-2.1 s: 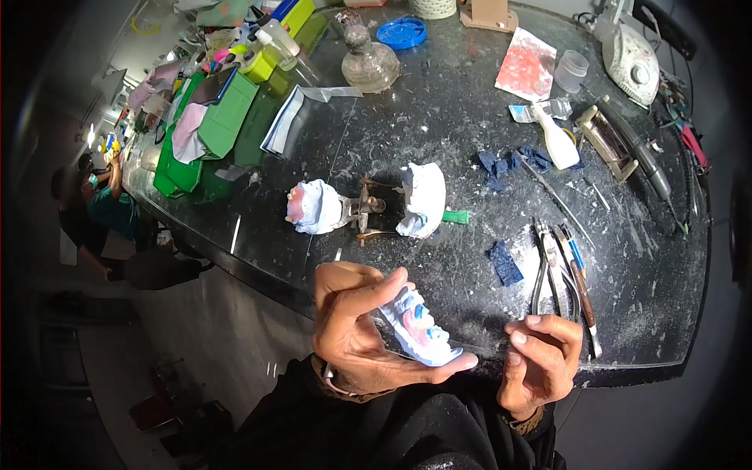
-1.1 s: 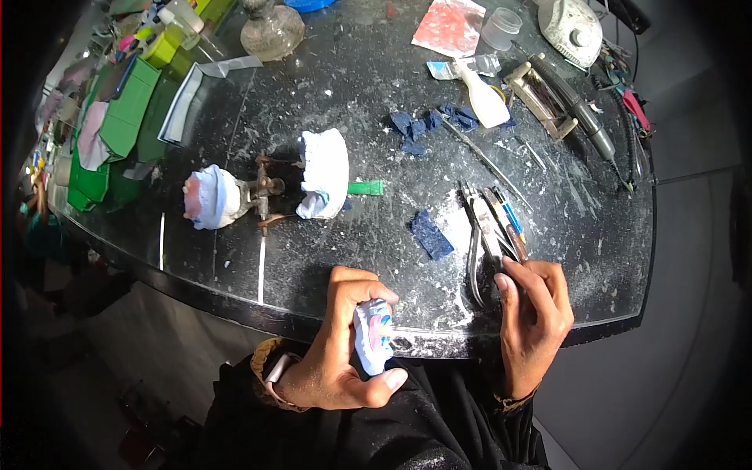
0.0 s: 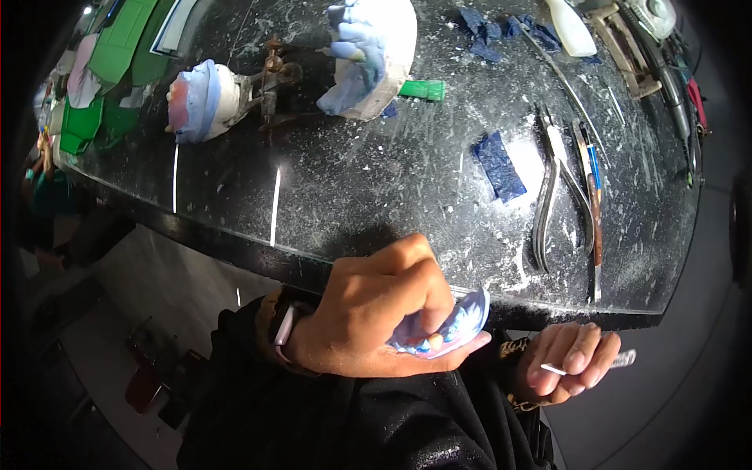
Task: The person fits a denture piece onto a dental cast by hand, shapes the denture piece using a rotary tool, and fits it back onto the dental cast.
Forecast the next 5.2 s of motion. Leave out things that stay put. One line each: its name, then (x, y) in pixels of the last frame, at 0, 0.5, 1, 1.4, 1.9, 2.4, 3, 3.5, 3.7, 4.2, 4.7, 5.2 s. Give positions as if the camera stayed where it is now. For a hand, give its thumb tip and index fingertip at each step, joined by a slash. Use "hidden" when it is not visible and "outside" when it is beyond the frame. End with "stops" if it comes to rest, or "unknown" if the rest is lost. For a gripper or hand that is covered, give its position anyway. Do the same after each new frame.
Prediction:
small blue dental cast with pink denture piece: (444, 329) (442, 339) (435, 346) (439, 349) (437, 348) (434, 347) (437, 342) (435, 340) (433, 342) (397, 359) (387, 358) (385, 357)
flat metal carving knife: (590, 365) (505, 411) (418, 387) (414, 370) (418, 374) (421, 372) (421, 365) (421, 359) (420, 360) (417, 400) hidden hidden
left hand: (470, 342)/(431, 320) (464, 323)/(470, 295) (461, 394)/(477, 308) (473, 396)/(478, 303) (470, 398)/(475, 305) (474, 393)/(474, 299) (468, 356)/(475, 286) (452, 338)/(473, 296) (447, 336)/(467, 305) (425, 396)/(466, 347) (415, 412)/(426, 371) (411, 413)/(421, 375)
right hand: (554, 392)/(586, 371) (462, 416)/(481, 426) (442, 392)/(438, 378) (437, 391)/(444, 367) (442, 399)/(448, 396) (444, 392)/(451, 395) (458, 384)/(459, 383) (465, 375)/(446, 352) (446, 389)/(436, 382) (463, 407)/(458, 400) (446, 398)/(449, 404) (421, 402)/(400, 384)

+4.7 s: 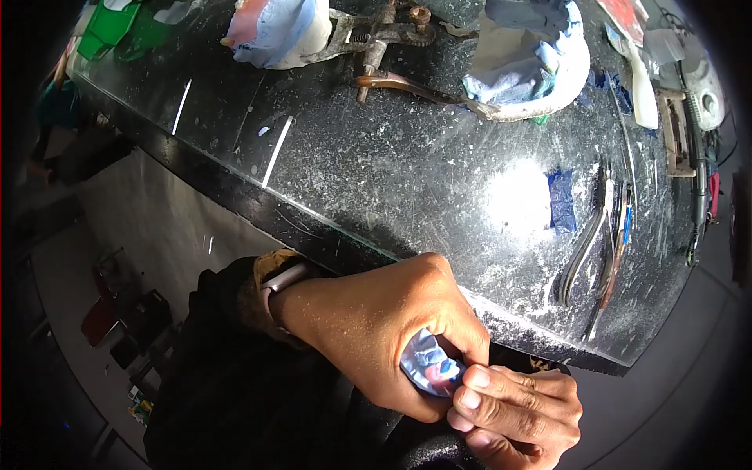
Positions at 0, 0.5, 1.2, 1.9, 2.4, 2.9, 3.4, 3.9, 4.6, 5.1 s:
small blue dental cast with pink denture piece: (430, 365) (427, 363) (428, 360) (422, 356) (420, 357) (418, 359) (416, 358) (425, 356) (451, 351) (443, 351)
left hand: (451, 422)/(469, 382) (447, 423)/(462, 386) (444, 411)/(460, 384) (430, 407)/(420, 382) (419, 410)/(412, 385) (418, 413)/(424, 395) (421, 411)/(419, 392) (432, 401)/(435, 381) (484, 370)/(520, 313) (482, 367)/(511, 309)
right hand: (470, 408)/(478, 415) (460, 413)/(465, 397) (475, 407)/(490, 384) (481, 402)/(495, 414) (498, 394)/(493, 397) (499, 401)/(509, 402) (500, 387)/(485, 382) (479, 395)/(491, 410) (459, 402)/(474, 410) (468, 394)/(474, 403)

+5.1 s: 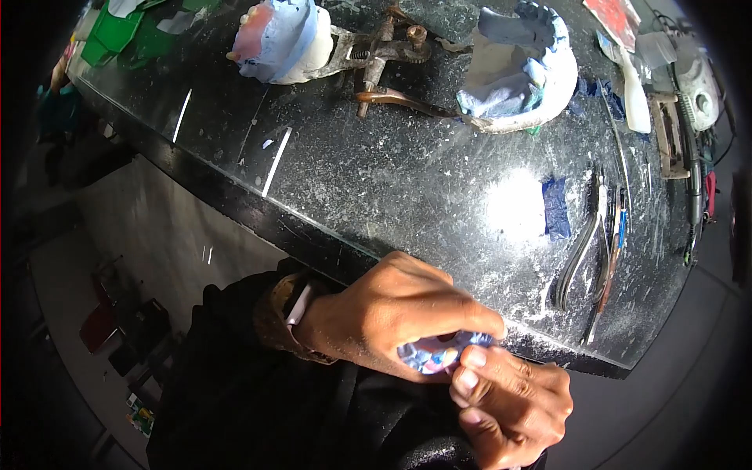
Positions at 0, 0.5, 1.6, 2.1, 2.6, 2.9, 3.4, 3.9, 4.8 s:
small blue dental cast with pink denture piece: (442, 354) (464, 350) (459, 333) (449, 339) (456, 337) (456, 335) (461, 335) (455, 339) (432, 347)
flat metal carving knife: (457, 396) (459, 396) (452, 380) (458, 391) (465, 402) (445, 389) (449, 382) (445, 383) (439, 385)
left hand: (480, 369)/(507, 312) (459, 366)/(512, 307) (468, 337)/(495, 293) (467, 352)/(489, 310) (468, 356)/(493, 304) (477, 346)/(487, 300) (486, 362)/(491, 287) (477, 353)/(483, 309) (442, 366)/(473, 331)
right hand: (466, 395)/(473, 403) (449, 400)/(469, 406) (463, 387)/(467, 390) (466, 389)/(472, 397) (463, 387)/(463, 404) (447, 395)/(445, 403) (452, 389)/(458, 372) (456, 394)/(448, 392) (447, 383)/(440, 398)

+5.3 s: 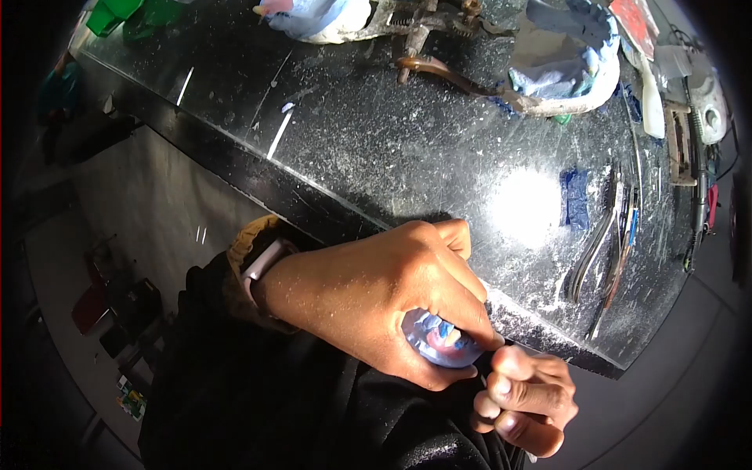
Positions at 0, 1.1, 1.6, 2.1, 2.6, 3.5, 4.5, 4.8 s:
small blue dental cast with pink denture piece: (442, 340) (428, 335) (428, 334) (426, 332) (427, 332) (427, 330) (453, 322) (472, 325)
flat metal carving knife: (493, 405) (446, 375) (448, 373) hidden hidden (447, 372) (525, 402) (618, 347)
left hand: (453, 381)/(477, 350) (455, 372)/(460, 341) (458, 359)/(454, 338) (446, 381)/(427, 341) (461, 391)/(448, 343) (470, 366)/(460, 338) (488, 350)/(516, 303) (478, 377)/(519, 295)
right hand: (498, 395)/(489, 396) (450, 401)/(453, 378) (456, 375)/(459, 361) (467, 377)/(458, 357) (455, 371)/(471, 382) (441, 393)/(449, 355) (511, 384)/(531, 393) (637, 340)/(630, 337)

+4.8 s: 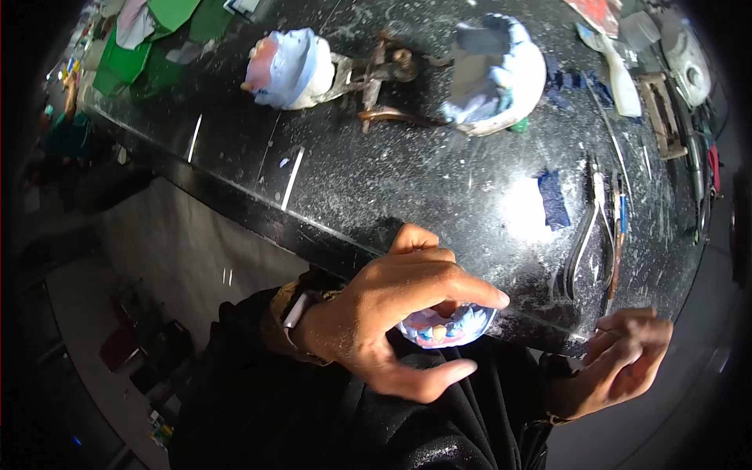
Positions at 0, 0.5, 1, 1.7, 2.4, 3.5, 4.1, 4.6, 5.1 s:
small blue dental cast with pink denture piece: (448, 327) (560, 334) (563, 358) (551, 352) (560, 333) hidden hidden (46, 189) (76, 99)
flat metal carving knife: (623, 336) (628, 188) stops
left hand: (459, 373)/(489, 297) (535, 387)/(567, 271) (529, 385)/(568, 379) (526, 379)/(531, 376) (460, 338)/(435, 333) (78, 275)/(128, 226) (49, 270)/(62, 260) (53, 291)/(62, 290) (74, 266)/(79, 268)
right hand: (633, 326)/(628, 325) (511, 345)/(583, 304) (528, 358)/(591, 323) (541, 348)/(570, 326) (564, 325)/(578, 299) (132, 136)/(139, 122) (108, 203)/(113, 187) (43, 192)/(49, 185) (75, 100)/(77, 98)

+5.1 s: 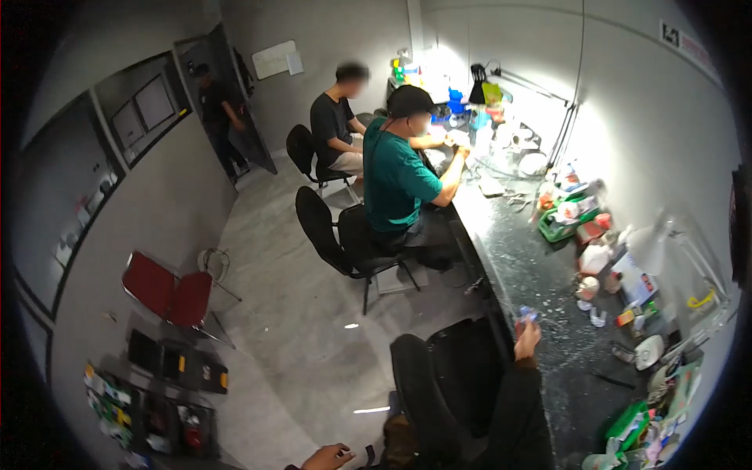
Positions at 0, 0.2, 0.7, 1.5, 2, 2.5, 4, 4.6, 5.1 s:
small blue dental cast with pink denture piece: (528, 316) (517, 272) hidden hidden hidden hidden hidden hidden hidden
left hand: (351, 454)/(346, 450) (342, 395)/(337, 391) (342, 360)/(335, 358) outside unknown
right hand: (528, 316)/(527, 313) (520, 271)/(518, 270) (496, 288)/(492, 286) outside unknown

